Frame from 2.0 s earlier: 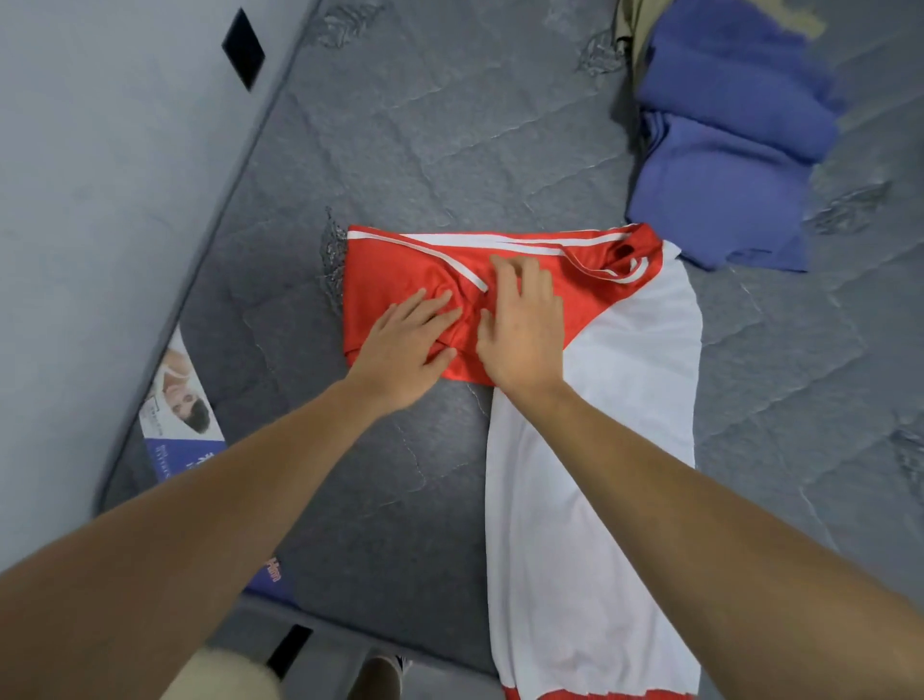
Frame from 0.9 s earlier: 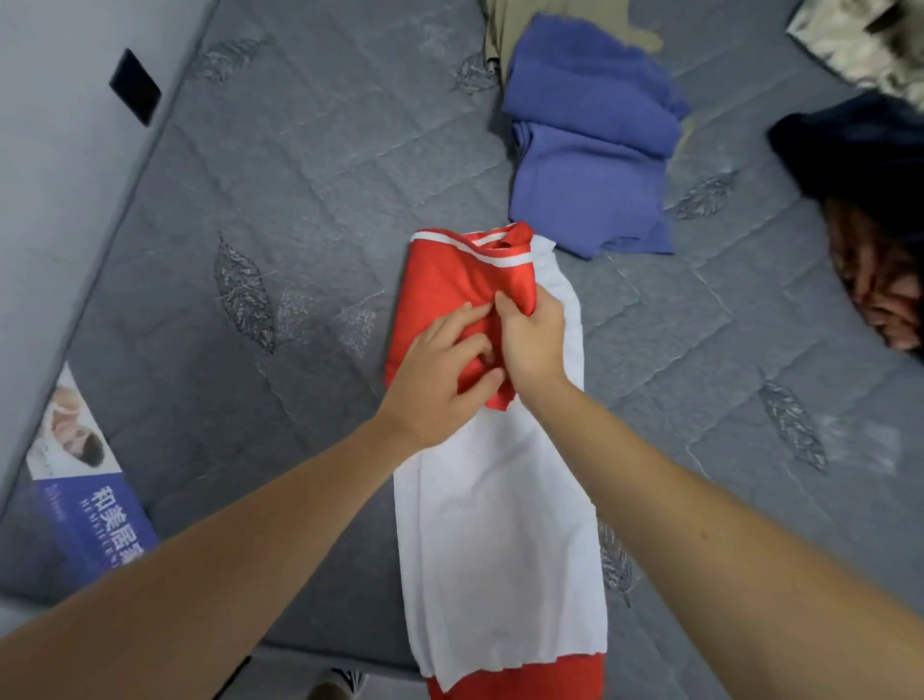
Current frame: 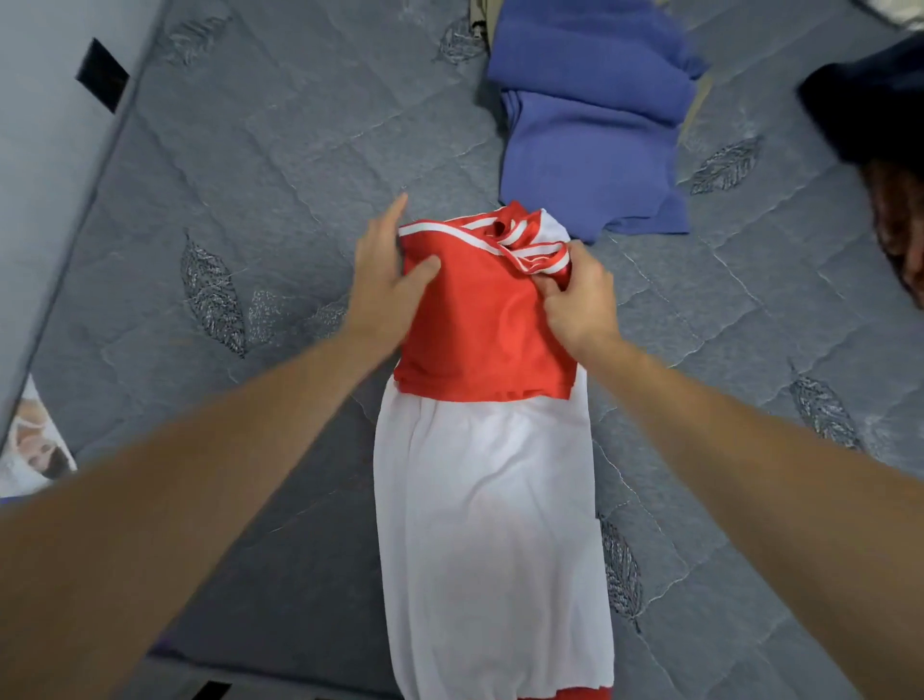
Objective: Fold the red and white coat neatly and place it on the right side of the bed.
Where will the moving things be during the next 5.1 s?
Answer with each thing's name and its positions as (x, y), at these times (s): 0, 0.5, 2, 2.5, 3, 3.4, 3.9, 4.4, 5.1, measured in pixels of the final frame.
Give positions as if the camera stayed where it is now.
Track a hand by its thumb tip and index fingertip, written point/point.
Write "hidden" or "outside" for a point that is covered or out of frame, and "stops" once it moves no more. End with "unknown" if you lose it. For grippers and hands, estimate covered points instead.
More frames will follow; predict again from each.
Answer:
red and white coat: (488, 455) (489, 456) (482, 431) (480, 418) (479, 404) (478, 384) (471, 340) (475, 320) (650, 415)
left hand: (433, 267)/(408, 216) (423, 269)/(408, 257) (380, 684)/(461, 650) (432, 672)/(439, 646) (432, 650)/(472, 628) (428, 596)/(468, 538) (427, 320)/(416, 300) (428, 260)/(392, 267) (675, 374)/(643, 326)
right hand: (541, 277)/(544, 260) (546, 257)/(549, 253) (615, 665)/(544, 634) (551, 653)/(548, 643) (559, 632)/(535, 614) (567, 603)/(519, 549) (552, 328)/(567, 296) (519, 286)/(556, 277) (766, 393)/(766, 394)

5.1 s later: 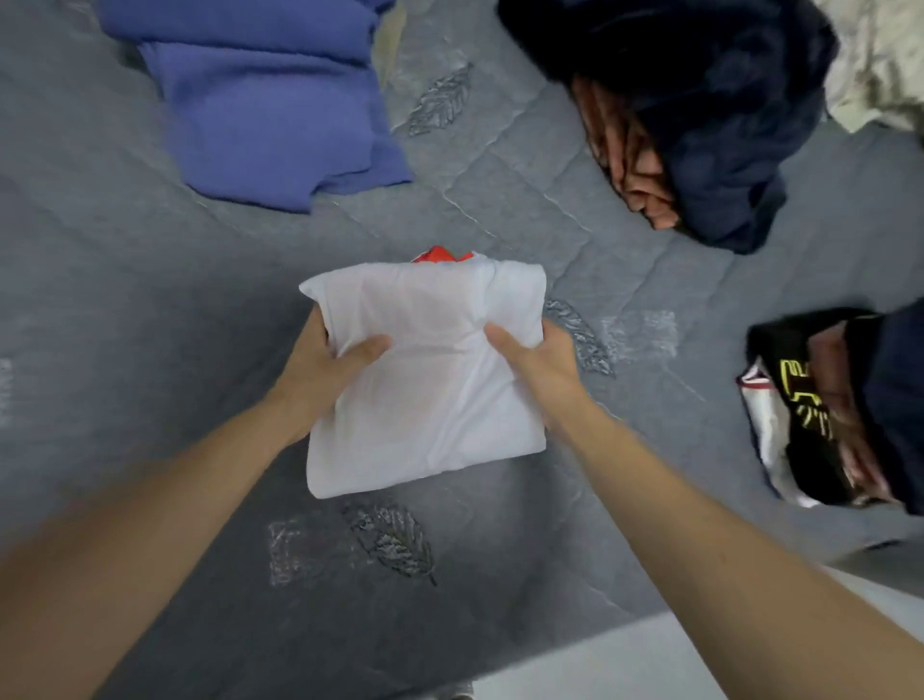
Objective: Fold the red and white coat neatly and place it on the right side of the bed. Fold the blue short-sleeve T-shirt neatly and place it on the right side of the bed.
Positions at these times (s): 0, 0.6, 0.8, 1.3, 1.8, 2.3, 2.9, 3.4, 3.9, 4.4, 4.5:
red and white coat: (429, 372) (615, 439) (633, 434) (636, 436) (650, 446) (645, 428) stops
blue floral short-sleeve T-shirt: (274, 127) (274, 127) (274, 127) (274, 127) (274, 127) (274, 127) (274, 127) (294, 132) (277, 114) outside hidden
left hand: (391, 337)/(362, 292) (621, 415)/(598, 382) (642, 423)/(617, 388) (640, 423)/(615, 391) (687, 427)/(684, 371) (674, 394)/(654, 346) (484, 315)/(455, 266) (292, 213)/(256, 136) (107, 70)/(139, 71) unknown
right hand: (488, 330)/(498, 328) (701, 410)/(700, 416) (725, 405)/(736, 409) (729, 404)/(749, 392) (728, 417)/(706, 364) (695, 382)/(688, 337) (524, 295)/(527, 226) (318, 176)/(348, 116) (302, 65)/(289, 23) unknown

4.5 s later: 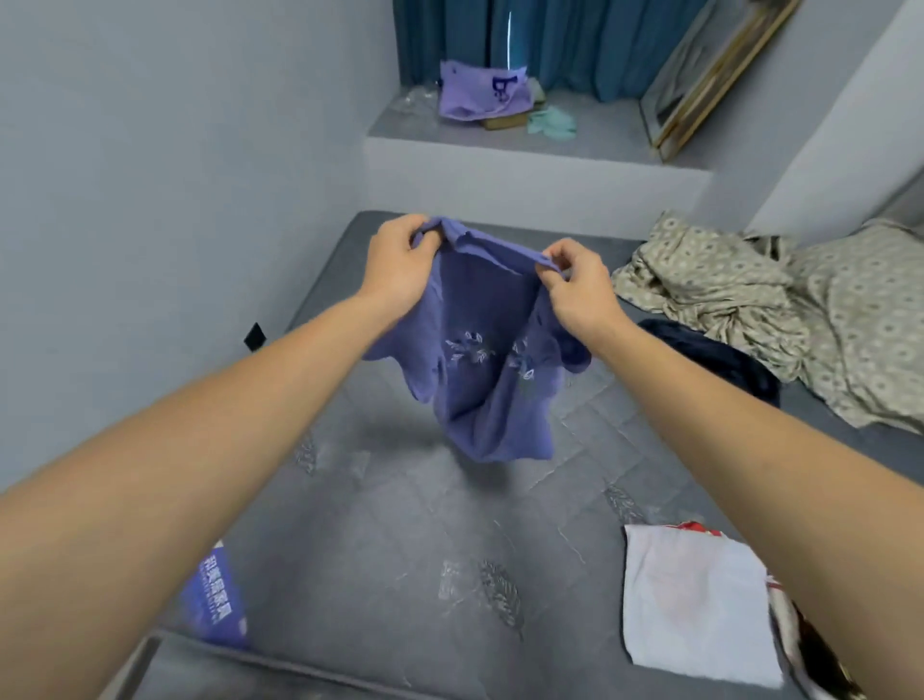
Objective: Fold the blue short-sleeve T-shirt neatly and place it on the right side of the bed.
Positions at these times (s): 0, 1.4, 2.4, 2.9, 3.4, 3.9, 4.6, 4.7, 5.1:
blue floral short-sleeve T-shirt: (484, 343) (514, 512) (474, 663) (450, 494) (452, 508) (456, 507) (475, 514) (477, 514) (487, 510)
left hand: (432, 236)/(427, 256) (314, 231)/(331, 265) (281, 351)/(281, 387) (403, 376)/(397, 391) (424, 398)/(420, 388) (570, 531)/(559, 483) (574, 513)/(566, 498) (572, 520)/(571, 499) (560, 492)/(557, 492)
right hand: (545, 268)/(544, 272) (688, 383)/(699, 395) (653, 391)/(707, 431) (527, 399)/(539, 410) (518, 418)/(526, 421) (544, 439)/(549, 430) (559, 445)/(570, 441) (565, 451)/(573, 444) (583, 443)/(568, 445)

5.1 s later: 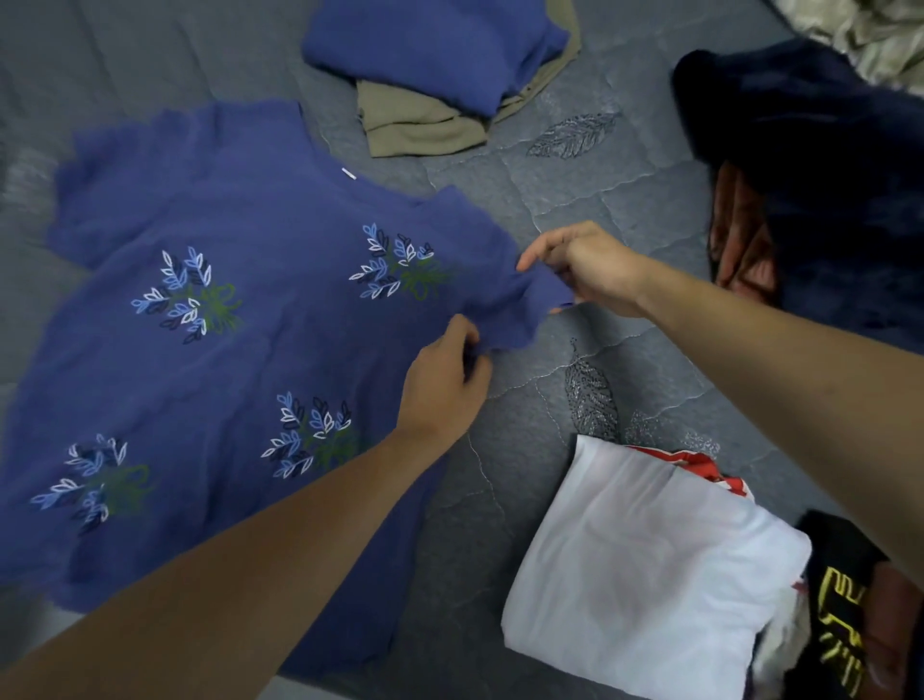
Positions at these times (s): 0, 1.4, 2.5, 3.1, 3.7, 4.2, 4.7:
blue floral short-sleeve T-shirt: (260, 375) (140, 340) (159, 317) (155, 336) (88, 375) (53, 391) (85, 375)
left hand: (476, 357)/(469, 356) (64, 234)/(59, 247) (100, 124)/(100, 86) (101, 362)/(83, 286) (13, 543)/(27, 526) (106, 563)/(126, 515) (89, 521)/(76, 571)
right hand: (556, 272)/(524, 269) (36, 107)/(87, 129) (225, 124)/(221, 92) (154, 437)/(193, 375) (151, 593)/(160, 590) (88, 629)/(95, 627) (118, 568)/(172, 540)

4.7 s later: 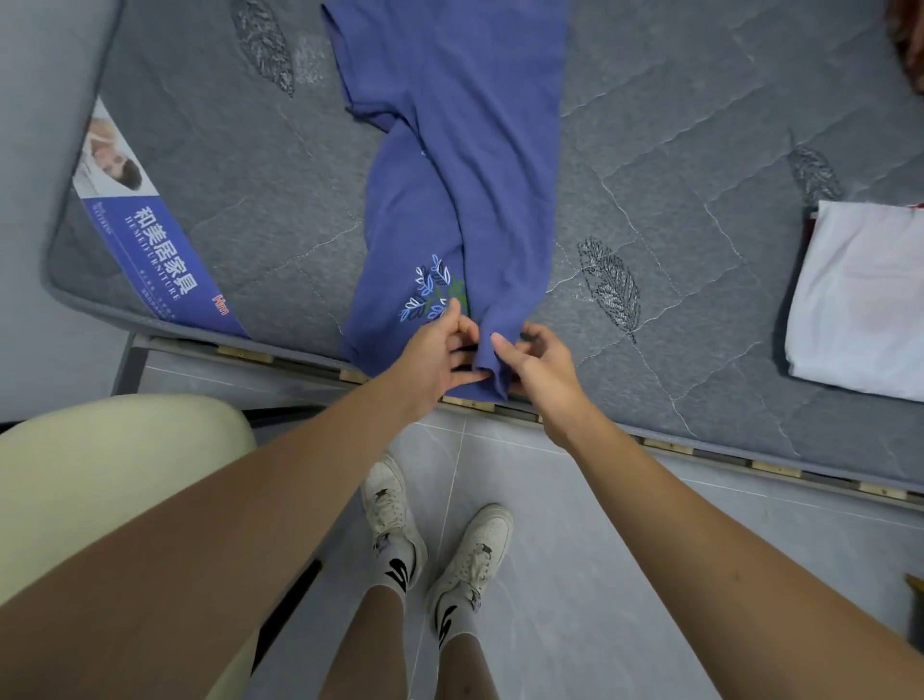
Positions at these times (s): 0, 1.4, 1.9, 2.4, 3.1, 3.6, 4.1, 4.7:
blue floral short-sleeve T-shirt: (462, 173) (459, 183) (458, 183) (453, 184) (452, 163) (452, 146) (455, 164) (456, 164)
left hand: (465, 307)/(474, 338) (431, 309)/(404, 317) (362, 327)/(343, 314) (362, 292)/(346, 271) (378, 55)/(366, 56) (391, 29)/(386, 25) (416, 128)/(445, 112) (366, 317)/(340, 278)
right hand: (492, 341)/(508, 331) (502, 334)/(518, 350) (498, 346)/(516, 324) (459, 325)/(458, 255) (372, 34)/(382, 31) outside (408, 52)/(389, 28) (498, 320)/(506, 264)

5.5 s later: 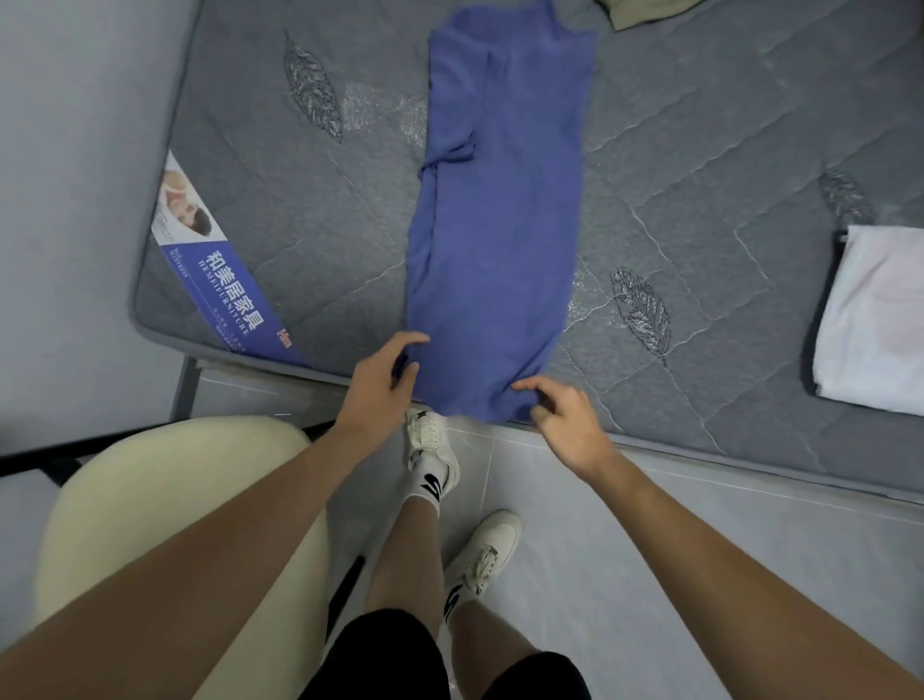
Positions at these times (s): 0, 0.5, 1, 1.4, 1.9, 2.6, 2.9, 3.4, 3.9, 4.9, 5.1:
blue floral short-sleeve T-shirt: (498, 217) (496, 218) (501, 149) (505, 82) (498, 80) (498, 179) (508, 118) (504, 125) (709, 110) outside outside
left hand: (409, 368)/(426, 341) (391, 373)/(411, 358) (422, 216)/(433, 219) outside/(452, 1) (479, 170)/(480, 106) (413, 253)/(456, 235) (451, 91)/(433, 104) (469, 140)/(441, 128) (662, 77)/(655, 67) outside (917, 282)/outside
right hand: (541, 415)/(512, 388) (566, 391)/(545, 383) (550, 215)/(545, 220) (580, 15)/(587, 26) (514, 173)/(524, 111) (576, 274)/(532, 235) (576, 107)/(588, 119) (533, 134)/(556, 132) (753, 124)/(755, 117) outside outside

